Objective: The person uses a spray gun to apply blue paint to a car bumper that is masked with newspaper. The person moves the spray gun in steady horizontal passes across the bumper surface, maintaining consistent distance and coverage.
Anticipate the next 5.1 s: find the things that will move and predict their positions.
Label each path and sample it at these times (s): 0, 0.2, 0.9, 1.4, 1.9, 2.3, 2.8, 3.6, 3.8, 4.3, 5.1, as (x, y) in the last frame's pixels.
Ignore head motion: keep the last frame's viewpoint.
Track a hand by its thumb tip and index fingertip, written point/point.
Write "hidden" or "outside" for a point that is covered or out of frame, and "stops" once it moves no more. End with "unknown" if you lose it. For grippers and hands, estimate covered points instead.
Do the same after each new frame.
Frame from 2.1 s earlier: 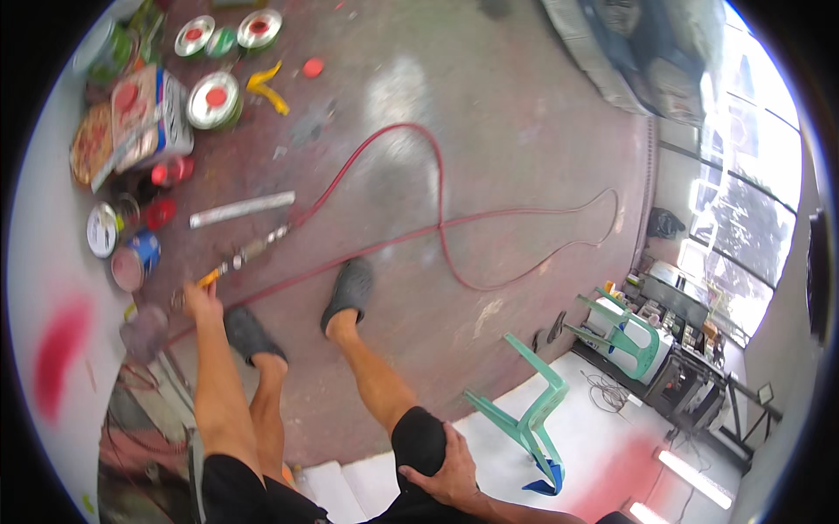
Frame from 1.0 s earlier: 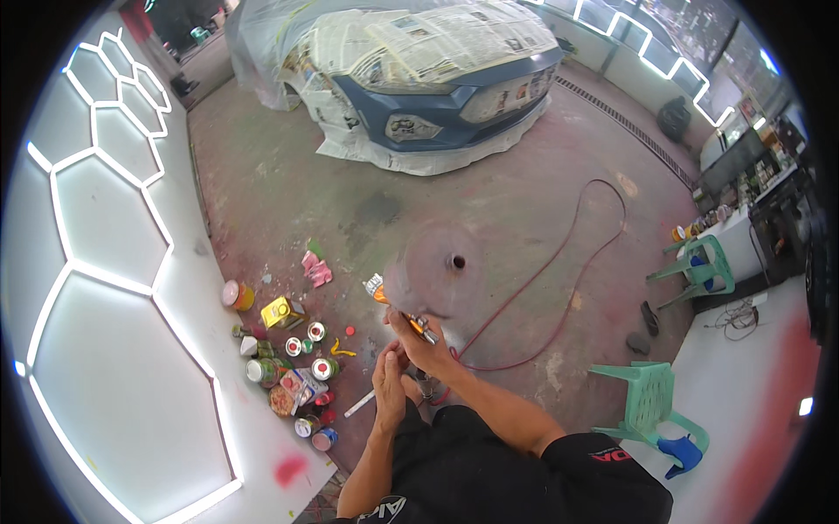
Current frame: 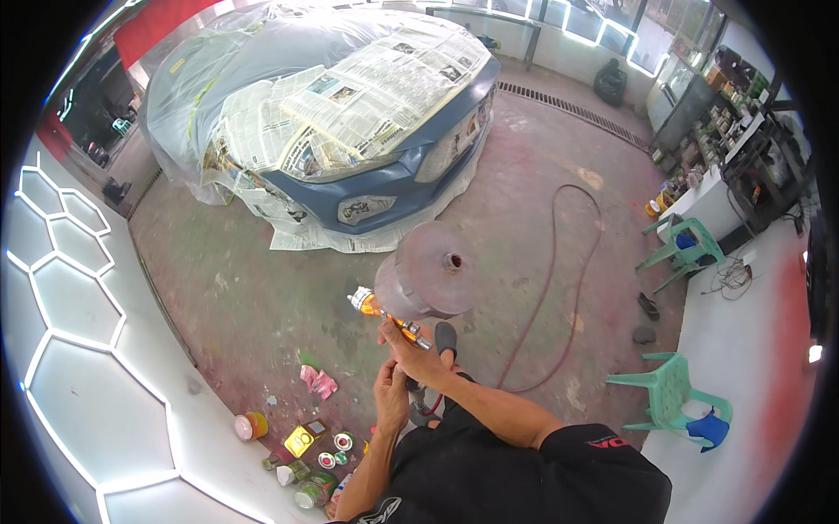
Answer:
orange spray gun with paint cup: (391, 312) (399, 264) (428, 194) (417, 185) (419, 173) (409, 172) (433, 164) (416, 167) (418, 161) (407, 164) (412, 166)
red air hose: (511, 373) (510, 344) (438, 311) (442, 292) (448, 273) (448, 272) (454, 272) (495, 279) (501, 277) (503, 273) (497, 278)
left hand: (398, 365)/(404, 359) (400, 316)/(407, 312) (415, 234)/(423, 232) (410, 228)/(409, 221) (401, 284)/(403, 283) (403, 285)/(405, 284) (408, 287)/(408, 286) (416, 270)/(418, 268) (417, 262)/(419, 260) stops
right hand: (381, 324)/(381, 338) (389, 271)/(384, 281) (416, 201)/(413, 205) (413, 190)/(412, 197) (412, 179)/(417, 176) (403, 179)/(408, 177) (427, 170)/(432, 171) (407, 173)/(419, 171) (410, 166)/(422, 170) (399, 169)/(413, 170) (404, 172)/(413, 170)

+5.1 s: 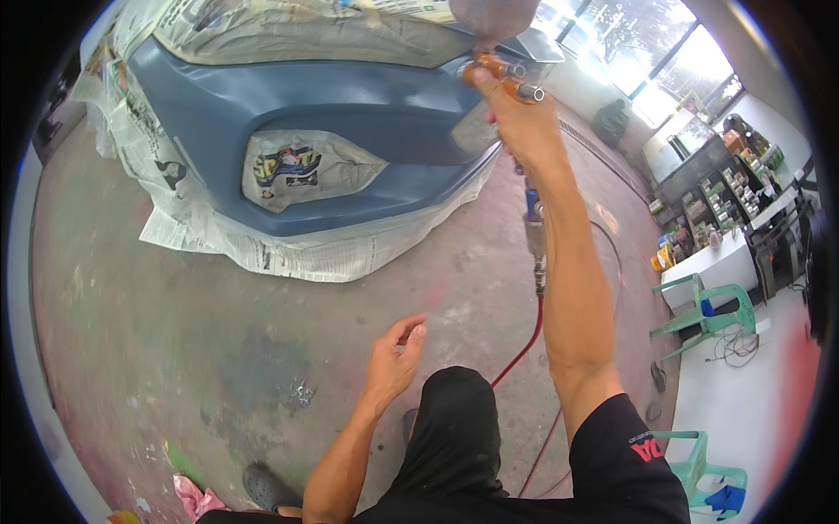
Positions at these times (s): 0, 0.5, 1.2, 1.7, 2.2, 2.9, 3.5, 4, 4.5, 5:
orange spray gun with paint cup: (496, 68) (553, 93) (513, 146) (582, 111) (514, 141) (512, 49) (369, 25) (239, 45) (414, 51) (529, 100)
red air hose: (524, 351) (521, 342) (524, 341) (509, 314) (529, 346) (542, 354) (488, 353) (382, 357) (475, 372) (495, 380)
left hand: (424, 328)/(422, 319) (426, 334)/(423, 326) (426, 340)/(423, 332) (428, 345)/(423, 338) (440, 327)/(435, 321) (532, 143)/(547, 149) (425, 119)/(441, 116) (259, 210)/(276, 196) (348, 265)/(361, 258) (356, 281)/(366, 276)
right hand: (476, 71)/(480, 89) (539, 96)/(533, 106) (510, 156)/(503, 155) (572, 118)/(556, 137) (513, 150)/(505, 145) (485, 50)/(494, 74) (341, 13)/(363, 47) (188, 30)/(212, 64) (391, 45)/(416, 86) (502, 95)/(509, 128)

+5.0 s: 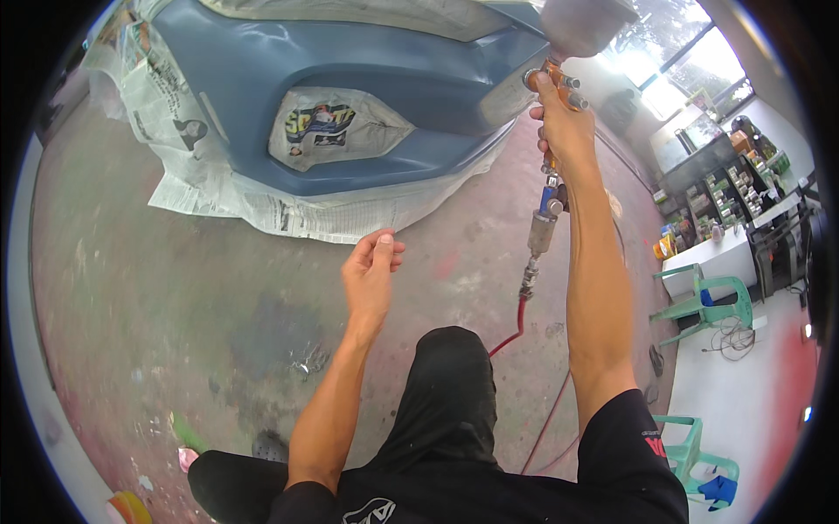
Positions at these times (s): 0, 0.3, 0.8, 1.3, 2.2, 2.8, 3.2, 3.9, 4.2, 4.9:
orange spray gun with paint cup: (556, 79) (466, 63) (288, 81) (484, 91) (636, 104) (494, 157) (412, 128) (378, 123) (411, 144) (447, 168)
red air hose: (516, 334) (452, 325) (387, 322) (487, 311) (425, 317) (351, 318) (357, 318) (347, 329) (332, 334) (324, 341)
left hand: (384, 235)/(391, 232) (378, 234)/(389, 229) (334, 238)/(347, 232) (365, 258)/(373, 255) (420, 351)/(416, 353) (360, 347)/(368, 356) (370, 340)/(377, 347) (356, 352)/(363, 358) (342, 363)/(347, 368) (334, 372)/(340, 377)
right hand: (533, 72)/(535, 101) (443, 60)/(447, 90) (265, 88)/(288, 117) (468, 96)/(470, 101) (639, 109)/(605, 106) (487, 163)/(465, 163) (402, 142)/(394, 153) (368, 139)/(362, 149) (402, 158)/(386, 159) (440, 172)/(420, 185)

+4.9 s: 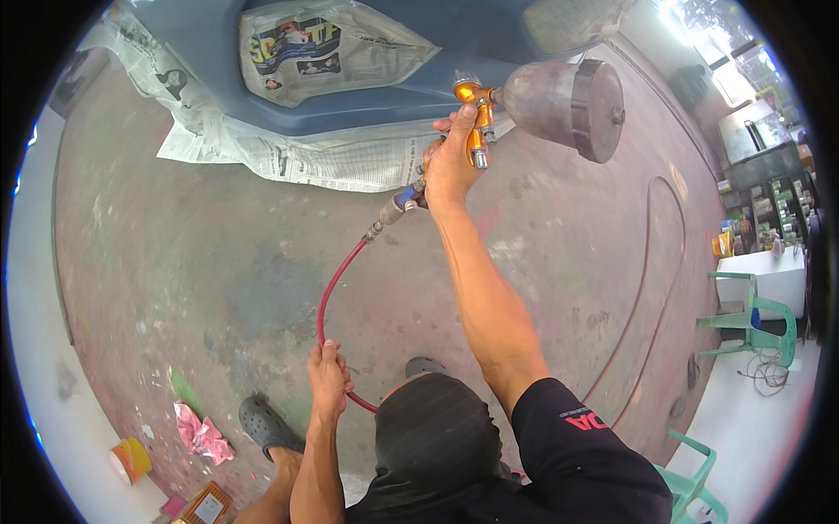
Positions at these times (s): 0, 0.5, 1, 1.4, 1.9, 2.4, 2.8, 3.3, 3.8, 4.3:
orange spray gun with paint cup: (481, 100) (519, 114) (633, 55) (615, 57) (598, 110) (538, 121) (522, 112) (452, 129) (485, 118) (508, 120)
red air hose: (323, 305) (353, 308) (367, 311) (390, 313) (383, 302) (341, 288) (315, 285) (270, 311) (267, 286) (302, 286)
left hand: (329, 342)/(337, 347) (344, 340)/(349, 349) (355, 335)/(355, 348) (364, 334)/(363, 346) (361, 333)/(362, 342) (343, 329)/(344, 337) (329, 332)/(331, 336) (273, 365)/(275, 363) (267, 343)/(273, 339) (286, 342)/(289, 337)
right hand: (468, 103)/(444, 121) (509, 124)/(488, 127) (651, 66)/(596, 65) (636, 61)/(595, 78) (597, 111)/(571, 118) (541, 131)/(509, 133) (525, 120)/(489, 121) (454, 136)/(413, 128) (486, 118)/(451, 106) (505, 122)/(472, 123)

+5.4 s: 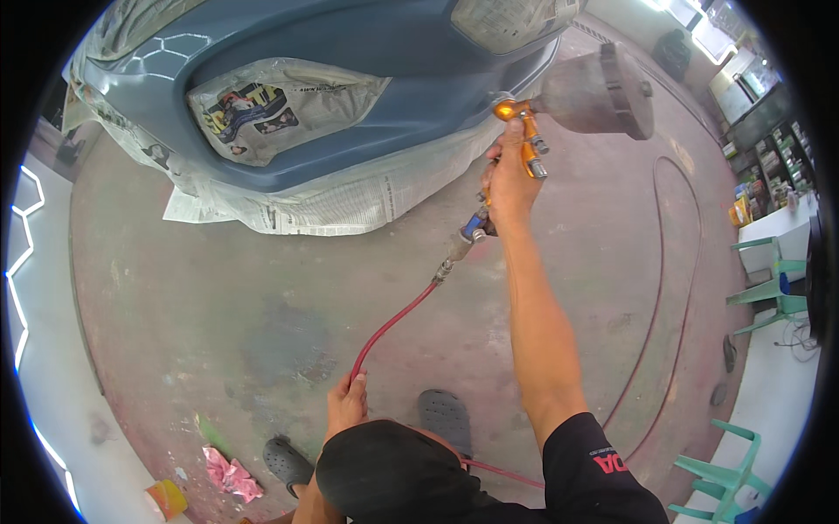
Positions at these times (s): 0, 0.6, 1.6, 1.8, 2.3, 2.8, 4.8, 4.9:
orange spray gun with paint cup: (524, 113) (368, 102) (403, 59) (297, 76) (512, 42) (514, 126) (508, 123) (497, 121)
red air hose: (376, 337) (348, 353) (358, 346) (350, 350) (386, 337) (369, 355) (356, 359) (355, 360)
left hand: (361, 375)/(366, 373) (344, 390)/(352, 395) (350, 385)/(358, 385) (347, 388)/(355, 388) (364, 376)/(371, 375) (355, 386)/(341, 379) (333, 385)/(331, 380) (331, 388)/(329, 384)
right hand: (513, 120)/(493, 141) (356, 122)/(361, 148) (381, 77)/(396, 94) (281, 98)/(310, 108) (504, 53)/(492, 83) (511, 135)/(494, 149) (498, 128)/(487, 139) (486, 128)/(477, 138)

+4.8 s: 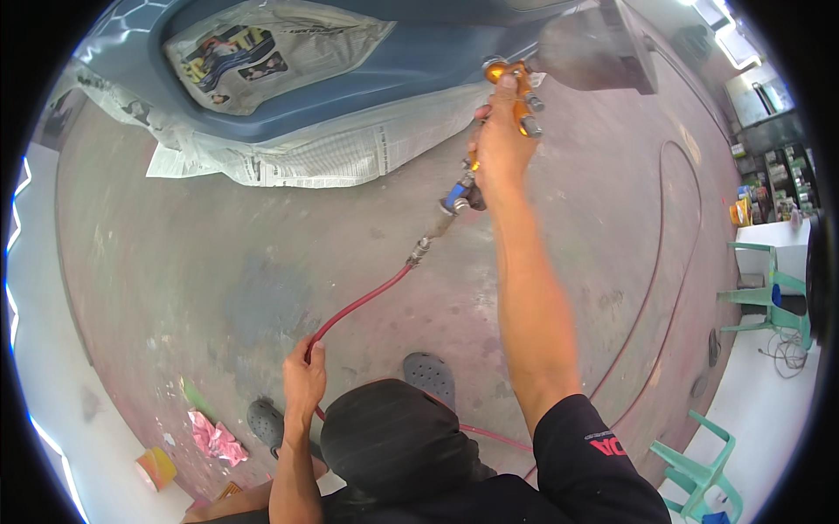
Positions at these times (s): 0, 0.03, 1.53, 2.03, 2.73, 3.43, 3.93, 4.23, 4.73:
orange spray gun with paint cup: (518, 75) (506, 72) (362, 93) (385, 59) (263, 103) (435, 80) (256, 130) (365, 87) (490, 102)
red air hose: (341, 314) (339, 315) (348, 351) (455, 325) (449, 301) (480, 326) (425, 313) (446, 320) (421, 325)
left hand: (317, 342)/(315, 337) (314, 346)/(312, 340) (318, 371)/(317, 369) (419, 336)/(417, 326) (422, 326)/(419, 319) (449, 338)/(445, 330) (401, 335)/(398, 325) (417, 335)/(412, 325) (404, 339)/(395, 329)
right hand: (507, 78)/(492, 89) (494, 77)/(482, 87) (345, 103)/(359, 110) (365, 78)/(405, 100) (243, 129)/(287, 106) (419, 98)/(445, 111) (247, 150)/(276, 134) (349, 110)/(373, 109) (479, 118)/(484, 119)

